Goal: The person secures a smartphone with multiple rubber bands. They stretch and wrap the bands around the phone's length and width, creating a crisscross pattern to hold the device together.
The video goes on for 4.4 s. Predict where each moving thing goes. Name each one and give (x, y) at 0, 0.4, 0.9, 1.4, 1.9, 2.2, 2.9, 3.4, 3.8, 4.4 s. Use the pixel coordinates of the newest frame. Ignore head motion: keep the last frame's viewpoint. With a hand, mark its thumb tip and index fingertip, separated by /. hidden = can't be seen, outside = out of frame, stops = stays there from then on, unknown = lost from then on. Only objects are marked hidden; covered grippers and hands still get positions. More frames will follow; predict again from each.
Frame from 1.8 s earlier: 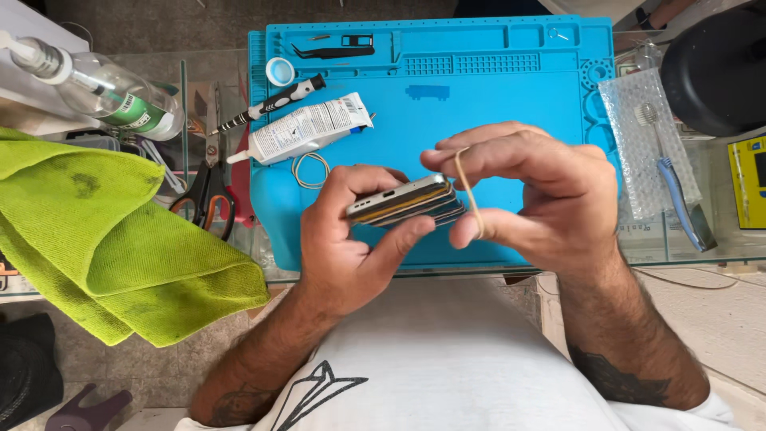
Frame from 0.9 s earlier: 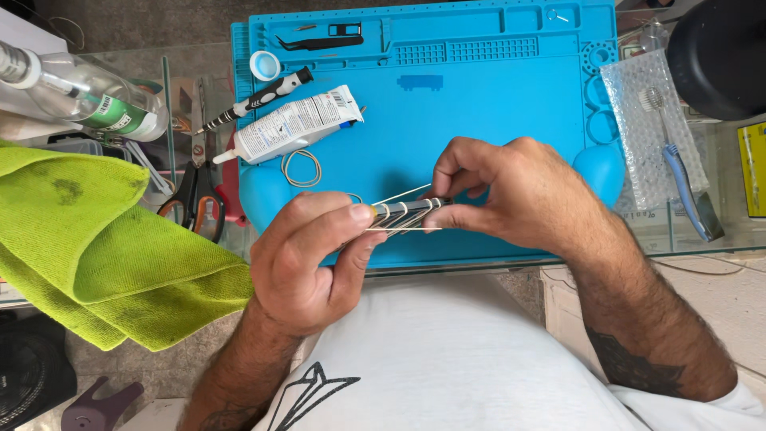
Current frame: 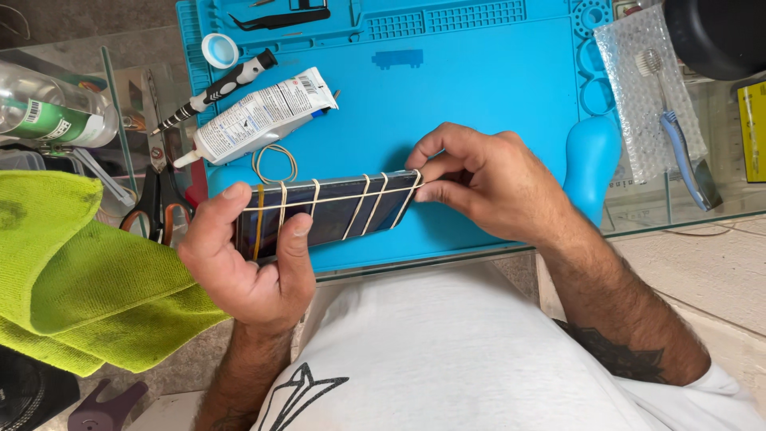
black smartphone: (326, 212) (333, 210) (341, 208) (357, 266) (356, 269) (337, 230) (357, 219) (345, 214) stops
beige rubber band: (332, 200) (337, 198) (345, 196) (358, 255) (358, 262) (352, 224) (375, 207) (359, 204) (349, 206) hidden
beige rubber band: (324, 203) (324, 203) (324, 203) (324, 203) (319, 210) (328, 165) (342, 179) (374, 183) (357, 200) (348, 200)
left hand: (301, 223)/(232, 192) (306, 224)/(240, 191) (313, 221)/(245, 188) (338, 298)/(276, 324) (324, 311)/(296, 304) (344, 241)/(264, 174) (359, 224)/(331, 198) (334, 218)/(285, 197) (322, 228)/(268, 212) (313, 224)/(247, 207)
right hand: (415, 195)/(415, 166) (422, 201)/(423, 170) (434, 187)/(433, 172) (424, 177)/(416, 164) (344, 207)/(340, 201) (353, 161)/(345, 145) (367, 189)/(369, 180) (455, 185)/(467, 176) (436, 198)/(444, 196) (434, 204)/(446, 175)

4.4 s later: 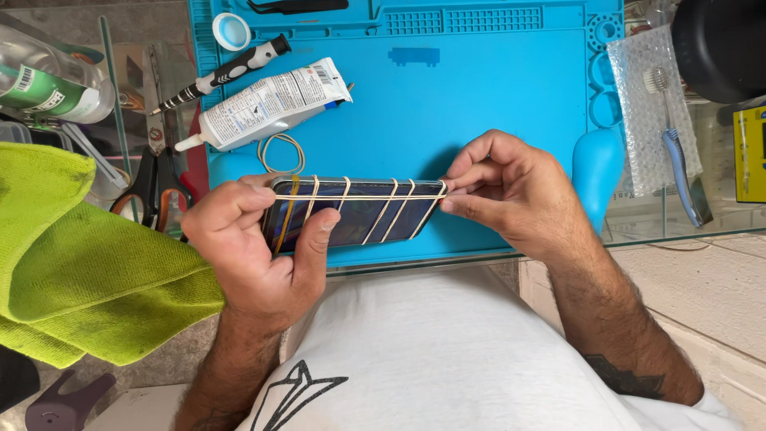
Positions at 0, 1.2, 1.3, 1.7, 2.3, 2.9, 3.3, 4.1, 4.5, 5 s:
black smartphone: (353, 213) (427, 192) (425, 205) (417, 223) (407, 221) (345, 234) (351, 233) (385, 226) (355, 241) (350, 231)
pair of beige rubber bands: (281, 154) (281, 154) (281, 154) (281, 154) (311, 157) (352, 219) (362, 231) (350, 208) (344, 195) (350, 203)
left hand: (324, 219)/(258, 198) (378, 218)/(372, 198) (374, 225)/(370, 204) (365, 241)/(365, 229) (363, 235)/(359, 226) (369, 236)/(330, 204) (358, 231)/(343, 224) (352, 233)/(352, 224) (355, 235)/(337, 224) (360, 232)/(335, 236)
right hand: (443, 206)/(456, 178) (507, 235)/(480, 202) (542, 219)/(525, 208) (331, 151)/(309, 165) (330, 162)/(317, 170) (356, 219)/(359, 229) (358, 231)/(363, 234) (355, 234)/(354, 232) (341, 238)/(338, 222) (349, 246)/(336, 233)

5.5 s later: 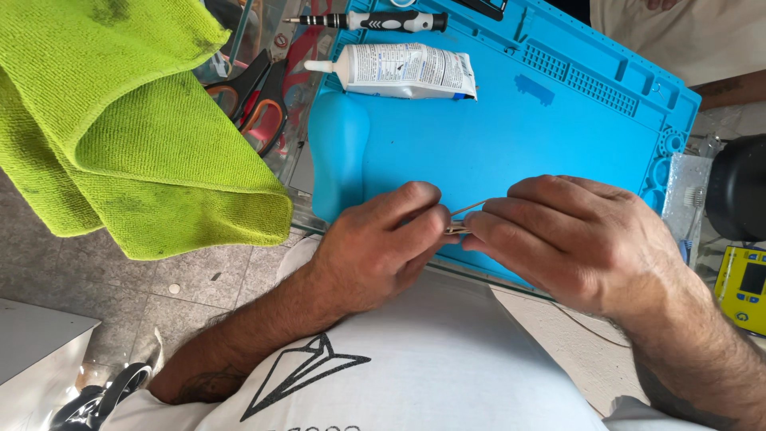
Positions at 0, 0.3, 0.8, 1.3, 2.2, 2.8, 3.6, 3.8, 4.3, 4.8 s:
black smartphone: (457, 229) (489, 227) (493, 227) (509, 230) (497, 206) (488, 209) (469, 213) (469, 214) (454, 208) (470, 173)
pair of beige rubber bands: (464, 215) (479, 230) (504, 226) (524, 224) (508, 197) (471, 191) (455, 199) (450, 204) (440, 193) (459, 173)
left hand: (446, 227)/(440, 226) (441, 225)/(440, 230) (451, 232)/(440, 227) (446, 229)/(438, 217) (455, 211)/(437, 179) (461, 214)/(441, 187) (462, 217)/(448, 198) (463, 220)/(448, 200) (451, 216)/(437, 184) (452, 184)/(437, 139)
right hand: (470, 245)/(479, 221) (516, 246)/(503, 242) (575, 243)/(563, 234) (585, 233)/(592, 230) (592, 217)/(608, 217) (491, 191)/(500, 180) (477, 187)/(479, 194) (464, 190)/(473, 191) (462, 170)/(466, 173) (516, 153)/(509, 146)

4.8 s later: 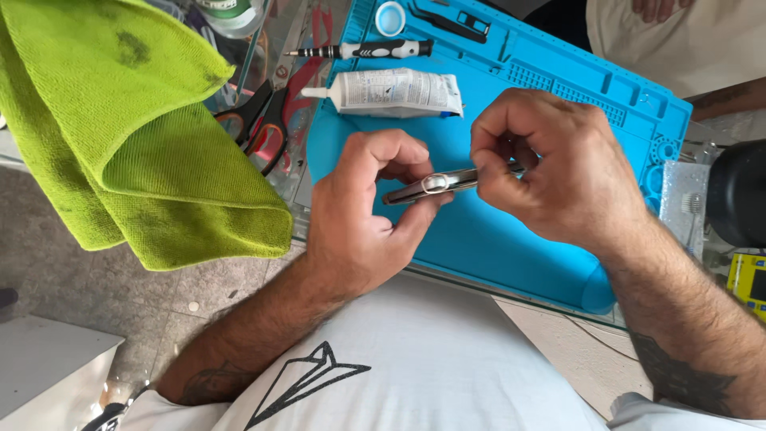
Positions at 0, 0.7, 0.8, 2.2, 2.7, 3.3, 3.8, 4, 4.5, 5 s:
black smartphone: (449, 183) (591, 177) (575, 172) (491, 184) (476, 185) (477, 182) (485, 194) (486, 187) stops
pair of beige rubber bands: (436, 183) hidden hidden (516, 187) (499, 183) (500, 181) (509, 197) stops
left hand: (435, 195)/(416, 153) (607, 180)/(624, 186) (600, 182)/(613, 179) (527, 146)/(524, 113) (499, 145)/(499, 111) (501, 146)/(498, 108) (525, 169)/(521, 134) (485, 255)/(488, 192) (456, 264)/(454, 220) (454, 266)/(454, 211)
right hand: (496, 164)/(488, 158) (650, 169)/(647, 182) (643, 191)/(641, 190) (553, 239)/(559, 232) (504, 255)/(521, 252) (509, 261)/(519, 251) (515, 265)/(524, 243) (511, 272)/(523, 242) (498, 262)/(512, 244) (509, 238)/(518, 242)

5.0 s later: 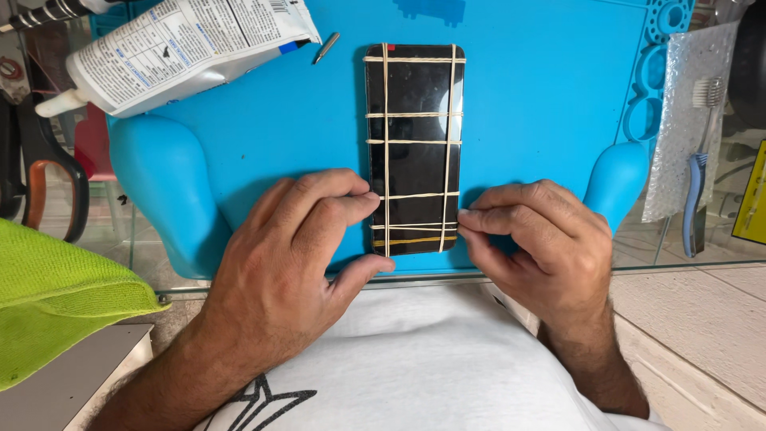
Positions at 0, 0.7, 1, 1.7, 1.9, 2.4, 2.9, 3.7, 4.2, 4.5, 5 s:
black smartphone: (414, 148) (414, 148) (414, 148) (414, 148) (414, 148) (414, 148) (414, 148) (414, 148) (413, 154) (408, 155) (408, 165)
pair of beige rubber bands: (449, 148) (449, 148) (449, 148) (449, 148) (449, 148) (449, 148) (449, 148) (449, 148) (444, 153) (442, 153) (428, 168)
left hand: (392, 268)/(371, 203) (392, 265)/(371, 209) (390, 265)/(366, 209) (371, 235)/(360, 241) (364, 230)/(359, 241) (362, 242)/(356, 247) (284, 90)/(333, 66) (358, 130)/(378, 20) (359, 120)/(378, 21) (349, 111)/(388, 17) (354, 116)/(390, 32)
right hand: (457, 213)/(468, 220) (469, 202)/(468, 216) (472, 205)/(470, 217) (458, 228)/(466, 225) (457, 227)/(465, 227) (455, 232)/(467, 229) (509, 113)/(501, 76) (466, 118)/(456, 21) (466, 106)/(451, 38) (464, 110)/(451, 36) (477, 121)/(459, 26)

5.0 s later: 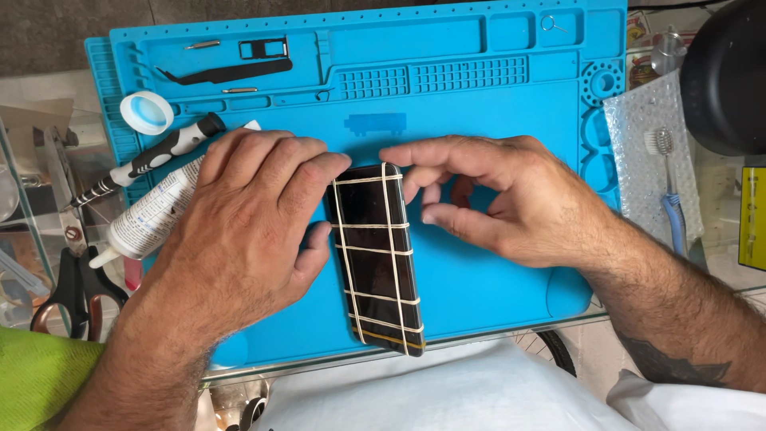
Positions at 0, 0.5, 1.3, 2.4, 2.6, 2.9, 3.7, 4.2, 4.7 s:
pair of beige rubber bands: (394, 256) (405, 242) stops
left hand: (324, 225)/(340, 160) (323, 230)/(342, 154) (338, 263)/(335, 159) (386, 353)/(334, 232) (387, 350)/(334, 235) (387, 355)/(330, 249) (385, 356)/(329, 251) (384, 349)/(325, 270) (387, 354)/(336, 278)
right hand: (425, 217)/(391, 151) (424, 217)/(424, 173) (412, 218)/(411, 213) (433, 263)/(427, 232) (432, 262)/(424, 228) (419, 258)/(424, 237) (418, 253)/(424, 245) stops

